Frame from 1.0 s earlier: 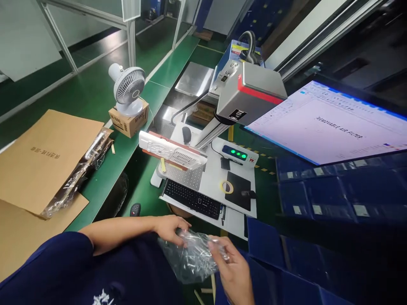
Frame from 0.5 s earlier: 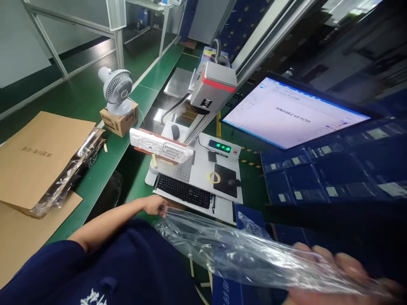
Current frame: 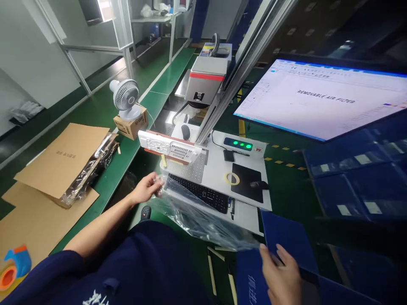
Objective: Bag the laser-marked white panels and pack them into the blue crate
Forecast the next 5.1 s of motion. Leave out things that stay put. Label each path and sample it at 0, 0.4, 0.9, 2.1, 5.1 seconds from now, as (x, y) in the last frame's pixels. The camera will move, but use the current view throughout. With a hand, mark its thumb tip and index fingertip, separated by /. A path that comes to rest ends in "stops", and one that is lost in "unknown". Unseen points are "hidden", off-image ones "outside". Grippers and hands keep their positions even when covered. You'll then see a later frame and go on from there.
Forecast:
clear plastic bag: (200, 220) (182, 225) (177, 237) (180, 234) (179, 191)
left hand: (165, 183)/(159, 185) (189, 231)/(187, 218) (177, 207)/(173, 211) (159, 215)/(158, 214) (151, 145)/(146, 143)
right hand: (258, 237)/(266, 239) (193, 221)/(190, 220) (197, 240)/(198, 219) (209, 246)/(206, 243) (194, 164)/(198, 169)

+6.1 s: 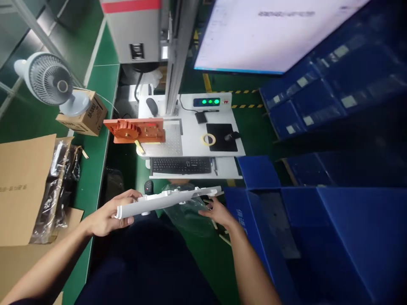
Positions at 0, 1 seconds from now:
white vented plastic panel: (169, 200) (175, 240)
clear plastic bag: (189, 217) (220, 216)
left hand: (134, 221)/(135, 219) outside/(148, 271)
right hand: (199, 211)/(202, 201) (231, 193)/(231, 197)

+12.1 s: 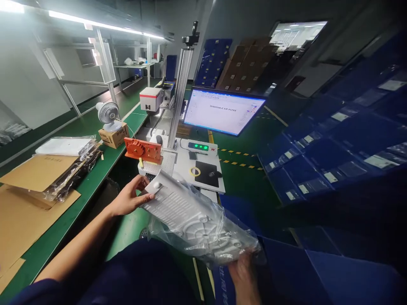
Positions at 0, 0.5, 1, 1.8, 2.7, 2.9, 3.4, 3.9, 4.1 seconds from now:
white vented plastic panel: (194, 218) (171, 206) (155, 175) (169, 207) (156, 187) (162, 186) (147, 160) (148, 153) (148, 149)
clear plastic bag: (203, 222) (222, 224) (240, 225) (216, 244) (189, 232) (185, 230) (155, 193) (152, 179) (151, 175)
left hand: (155, 195)/(152, 188) (127, 192)/(125, 193) (100, 189)/(103, 192) (160, 217)/(159, 206) (124, 190)/(113, 183) (127, 184)/(118, 175) (128, 158)/(122, 154) (130, 151)/(125, 148) (131, 148)/(125, 146)

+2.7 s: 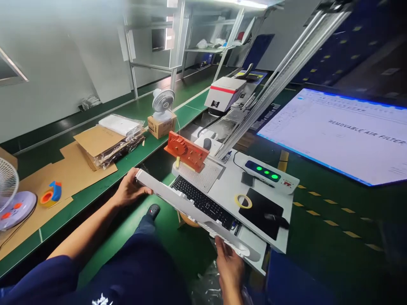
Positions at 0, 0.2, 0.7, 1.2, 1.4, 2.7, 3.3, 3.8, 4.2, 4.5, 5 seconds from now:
white vented plastic panel: (191, 211) (195, 204) (186, 163) (189, 155) (190, 150) (191, 149) (187, 149) stops
clear plastic bag: (210, 273) (205, 267) (183, 202) (184, 184) (184, 180) (186, 180) (175, 215) (185, 233) (197, 253) (202, 243) (173, 212)
left hand: (152, 194)/(144, 180) (157, 183)/(151, 169) (166, 151)/(161, 146) (171, 145)/(166, 140) (173, 142)/(167, 138) (172, 139)/(168, 137) (178, 195)/(178, 194) (212, 219)/(212, 215) unknown

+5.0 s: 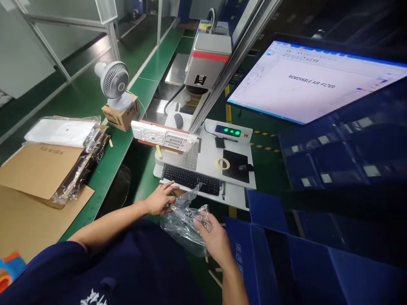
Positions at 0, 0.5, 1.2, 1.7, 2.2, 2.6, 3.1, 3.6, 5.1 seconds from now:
clear plastic bag: (186, 220) (202, 272) (187, 227) (187, 234) (202, 249) (191, 237) (180, 233) (179, 229) (186, 232)
left hand: (170, 210)/(172, 206) (166, 230)/(173, 221) (168, 209)/(161, 207) (179, 250)/(187, 220) (184, 231)/(197, 224) (181, 212)/(174, 213) (166, 217)/(164, 214) (157, 216)/(155, 213) (156, 229)/(158, 222)
right hand: (195, 219)/(197, 212) (216, 258)/(220, 260) (218, 230)/(234, 217) (191, 232)/(184, 229) (204, 259)/(196, 255) (219, 252)/(212, 237) (206, 234)/(201, 229) (199, 221)/(201, 222) unknown

